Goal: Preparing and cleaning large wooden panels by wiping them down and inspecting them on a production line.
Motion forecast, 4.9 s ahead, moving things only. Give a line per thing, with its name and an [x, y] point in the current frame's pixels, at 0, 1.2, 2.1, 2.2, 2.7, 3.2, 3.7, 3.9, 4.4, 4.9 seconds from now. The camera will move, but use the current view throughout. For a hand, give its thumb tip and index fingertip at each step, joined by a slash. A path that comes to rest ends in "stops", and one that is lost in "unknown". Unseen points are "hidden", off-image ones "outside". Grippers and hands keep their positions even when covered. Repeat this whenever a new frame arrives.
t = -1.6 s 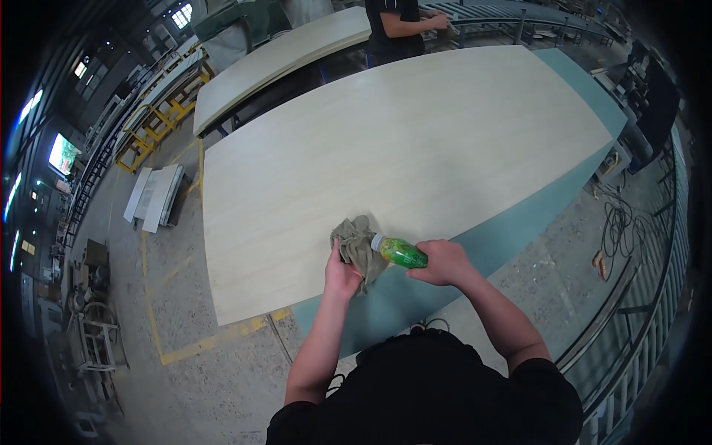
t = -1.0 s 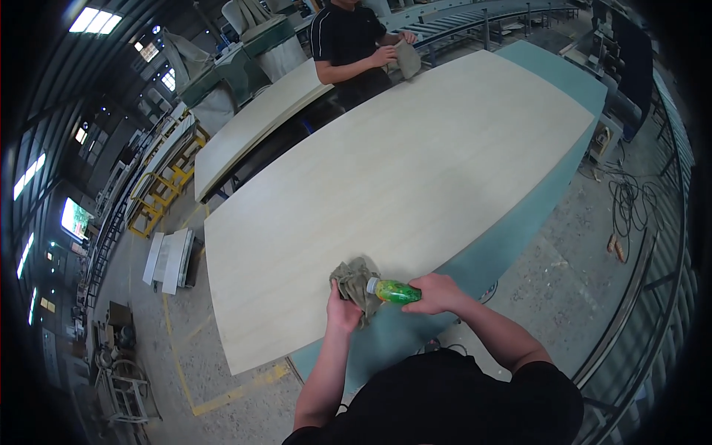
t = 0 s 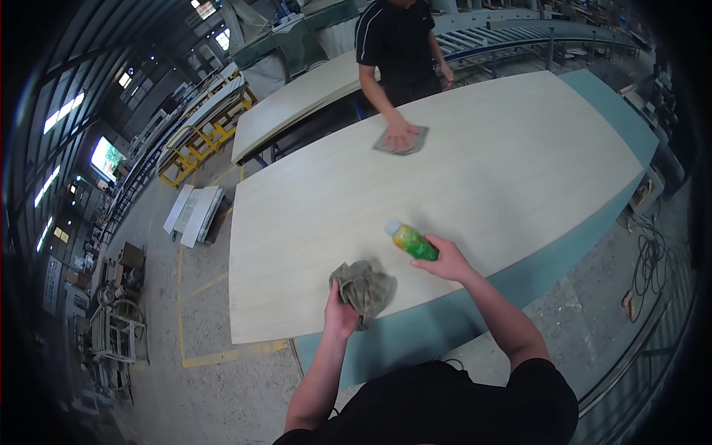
crumpled olive-gray rag: [364, 289] [363, 278] [425, 238] [454, 244] [422, 255] [353, 297] [379, 275] [317, 294] [513, 171] [471, 144]
green plastic bottle with white cap: [413, 241] [411, 89] stops
left hand: [335, 281]/[356, 275] [329, 303]/[321, 285] [280, 309]/[270, 303] [282, 307]/[272, 301] [282, 308]/[272, 302] [280, 310]/[271, 304] [282, 309]/[272, 304] [282, 310]/[273, 305] [287, 306]/[277, 305] [288, 304]/[272, 301]
right hand: [413, 264]/[421, 246] [381, 305]/[380, 286] [410, 267]/[418, 250] [428, 263]/[440, 246] [407, 284]/[415, 261] [346, 326]/[351, 299] [365, 303]/[377, 278] [311, 321]/[310, 298] [495, 190]/[506, 177] [457, 160]/[467, 146]

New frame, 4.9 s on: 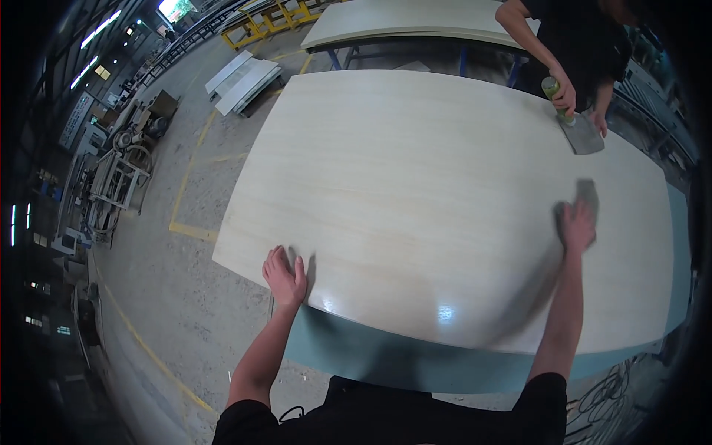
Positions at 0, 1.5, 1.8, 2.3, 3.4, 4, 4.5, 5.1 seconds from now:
crumpled olive-gray rag: [585, 204] [496, 210] [504, 178] [484, 203] [483, 200] [512, 180] [529, 181] [389, 224]
left hand: [298, 260]/[280, 248] [302, 263]/[282, 252] [309, 261]/[289, 251] [304, 262]/[284, 252] [308, 263]/[289, 254] [312, 262]/[294, 252] [316, 263]/[299, 252] [315, 261]/[298, 244]
right hand: [562, 207]/[579, 200] [475, 228]/[495, 204] [476, 194]/[500, 175] [466, 215]/[490, 193] [480, 205]/[491, 192] [498, 192]/[511, 177] [503, 187]/[528, 173] [375, 246]/[390, 220]

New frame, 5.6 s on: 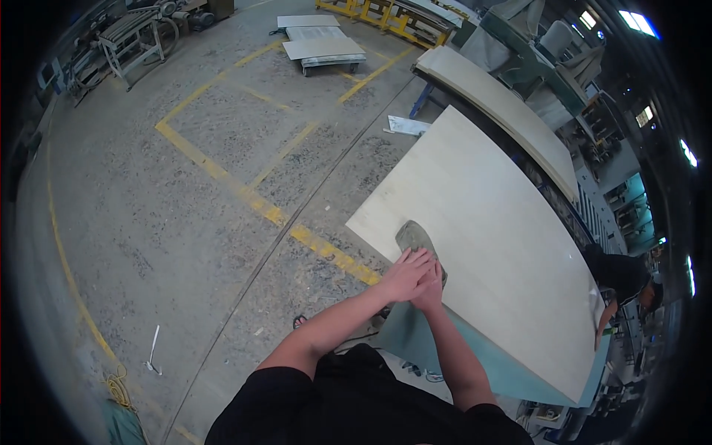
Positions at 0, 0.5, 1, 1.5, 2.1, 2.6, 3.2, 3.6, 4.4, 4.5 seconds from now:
crumpled olive-gray rag: [417, 245] [391, 198] [425, 141] [392, 183] [419, 156] [366, 202] [371, 202] [393, 174] [401, 172] [399, 180]
left hand: [431, 283]/[433, 260] [319, 228]/[312, 210] [280, 202]/[272, 197] [350, 181]/[348, 181] [340, 177]/[340, 179] [355, 195]/[354, 198] [356, 199]/[354, 210] [364, 217]/[368, 230] [368, 207]/[359, 226] [366, 207]/[361, 224]
right hand: [404, 278]/[414, 253] [372, 209]/[390, 191] [410, 137]/[428, 133] [365, 187]/[388, 178] [403, 156]/[422, 152] [359, 208]/[369, 201] [362, 205]/[370, 203] [393, 171]/[396, 177] [399, 172]/[407, 173] [384, 183]/[402, 179]

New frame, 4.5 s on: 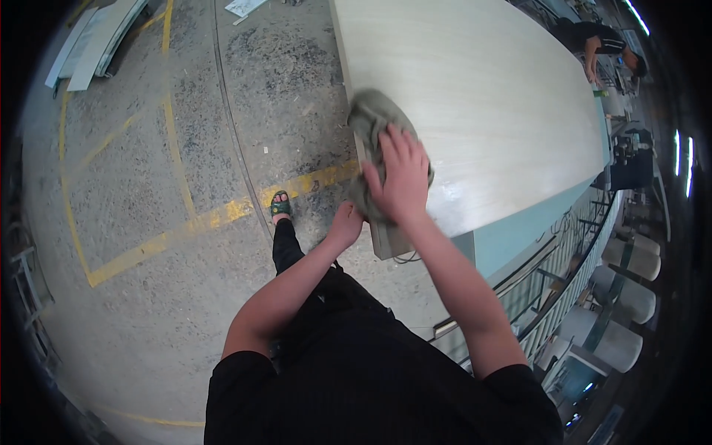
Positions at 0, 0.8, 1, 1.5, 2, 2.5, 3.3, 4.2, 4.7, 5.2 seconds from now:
crumpled olive-gray rag: [382, 142] [427, 190] [460, 182] [397, 170] [390, 153] [400, 223] [372, 78] [396, 192] [411, 236] [479, 196]
left hand: [360, 194]/[368, 209] [471, 246]/[473, 203] [496, 237]/[499, 199] [400, 188]/[389, 157] [403, 156]/[392, 127] [404, 259]/[400, 221] [368, 66]/[361, 45] [388, 204]/[390, 171] [407, 261]/[402, 228] [488, 205]/[487, 173]
right hand: [367, 164]/[383, 138] [402, 239]/[427, 206] [430, 227]/[453, 199] [374, 200]/[382, 163] [372, 177]/[387, 137] [385, 263]/[387, 231] [356, 83]/[358, 52] [384, 212]/[392, 180] [402, 264]/[404, 239] [469, 209]/[482, 185]

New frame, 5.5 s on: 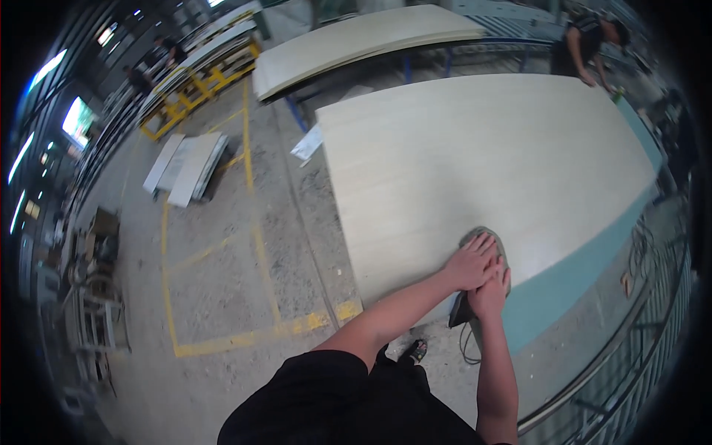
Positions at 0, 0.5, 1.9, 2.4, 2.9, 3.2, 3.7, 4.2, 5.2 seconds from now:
crumpled olive-gray rag: [484, 261] [399, 237] [355, 128] [346, 144] [348, 131] [359, 162] [385, 281] [504, 282] [516, 267]
left hand: [494, 266]/[491, 242] [405, 232]/[392, 213] [357, 115]/[346, 100] [345, 132]/[332, 118] [341, 121]/[329, 109] [357, 148]/[351, 129] [390, 268]/[394, 236] [502, 287]/[519, 268] [508, 290]/[522, 271]
right hand: [470, 278]/[485, 254] [392, 250]/[392, 222] [427, 185]/[442, 177] [429, 183]/[442, 175] [417, 179]/[428, 171] [419, 174]/[434, 170] [408, 318]/[424, 307] [459, 396]/[471, 390] [494, 292]/[517, 275]

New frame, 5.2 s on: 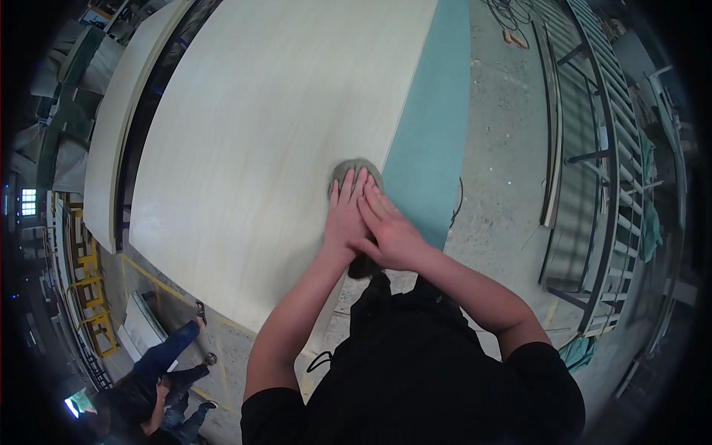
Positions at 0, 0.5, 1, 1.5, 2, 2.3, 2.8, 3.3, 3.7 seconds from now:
crumpled olive-gray rag: [356, 189] [398, 118] [445, 123] [481, 251] [506, 272] [481, 290] [421, 108] [385, 128] [345, 225]
left hand: [376, 211]/[370, 179] [398, 96]/[386, 73] [465, 92]/[431, 96] [474, 239]/[456, 235] [483, 289]/[465, 276] [457, 276]/[452, 259] [373, 252]/[358, 253] [321, 282]/[308, 299] [315, 281]/[305, 293]
right hand: [353, 247]/[363, 200] [392, 98]/[383, 76] [438, 143]/[428, 105] [490, 211]/[467, 229] [505, 264]/[499, 262] [489, 281]/[483, 263] [429, 117]/[414, 112] [417, 155]/[411, 153] [377, 256]/[373, 251]

